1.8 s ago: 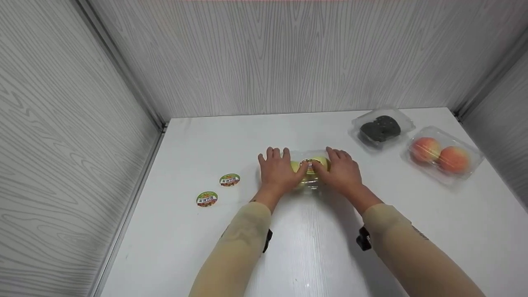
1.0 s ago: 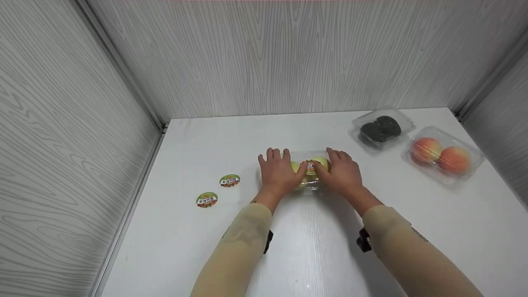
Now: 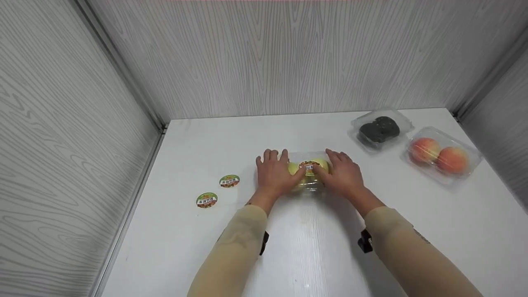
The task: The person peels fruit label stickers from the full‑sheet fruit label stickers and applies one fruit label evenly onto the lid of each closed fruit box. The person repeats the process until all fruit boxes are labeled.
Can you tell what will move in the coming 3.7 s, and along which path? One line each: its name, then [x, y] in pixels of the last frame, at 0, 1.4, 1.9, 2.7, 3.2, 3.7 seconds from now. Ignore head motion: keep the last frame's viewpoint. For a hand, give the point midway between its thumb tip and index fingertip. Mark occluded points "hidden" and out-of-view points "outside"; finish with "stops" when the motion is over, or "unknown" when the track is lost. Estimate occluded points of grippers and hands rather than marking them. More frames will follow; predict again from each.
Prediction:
left hand: [291, 155] [292, 157] [290, 156] [289, 168] [288, 173] [287, 172]
right hand: [318, 154] [317, 156] [319, 156] [321, 168] [323, 173] [324, 172]

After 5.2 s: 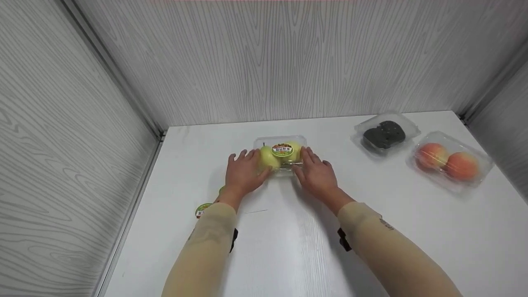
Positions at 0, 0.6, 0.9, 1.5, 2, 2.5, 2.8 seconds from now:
clear box of green pears: [280, 155] [265, 148] [259, 147] [249, 145] [244, 145] stops
oval fruit label sticker: [282, 149] [266, 143] [260, 142] [249, 141] [245, 141] stops
left hand: [262, 155] [247, 149] [241, 146] [230, 146] [225, 146] [224, 145] [228, 141]
right hand: [295, 153] [279, 146] [273, 144] [262, 143] unknown

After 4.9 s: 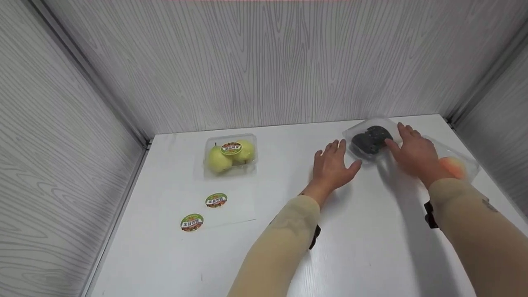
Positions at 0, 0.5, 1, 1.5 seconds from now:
clear box of dark avocados: [372, 139] [371, 139] [371, 139] [361, 140]
left hand: [347, 146] [358, 144] [363, 148] [351, 148]
right hand: [389, 128] [391, 126] [390, 128] [379, 134]

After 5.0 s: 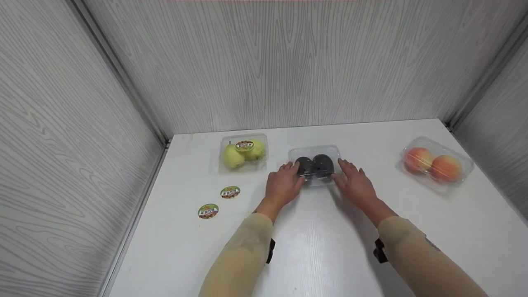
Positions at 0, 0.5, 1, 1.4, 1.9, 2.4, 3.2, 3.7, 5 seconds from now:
clear box of dark avocados: [314, 166] [314, 171] [312, 175] [311, 176] [311, 177] [312, 178] [312, 179] stops
left hand: [298, 165] [296, 172] [294, 176] [293, 178] stops
right hand: [333, 163] [332, 170] [331, 175] [331, 177] [331, 178] [331, 180] [331, 182] [331, 183] [259, 193]

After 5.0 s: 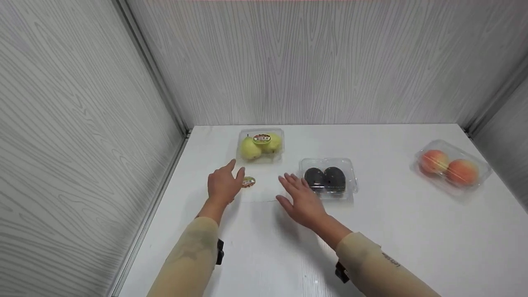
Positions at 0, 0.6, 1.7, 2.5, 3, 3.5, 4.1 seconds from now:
clear sheet of fruit stickers: [246, 191] [246, 191] [246, 191] [245, 194] [245, 197] [245, 198] [260, 183]
left hand: [236, 160] [227, 170] [231, 180] [234, 182] [230, 177] [233, 180] [247, 168]
right hand: [275, 183] [267, 196] [271, 201] [271, 201] [272, 201] [265, 186] [263, 171]

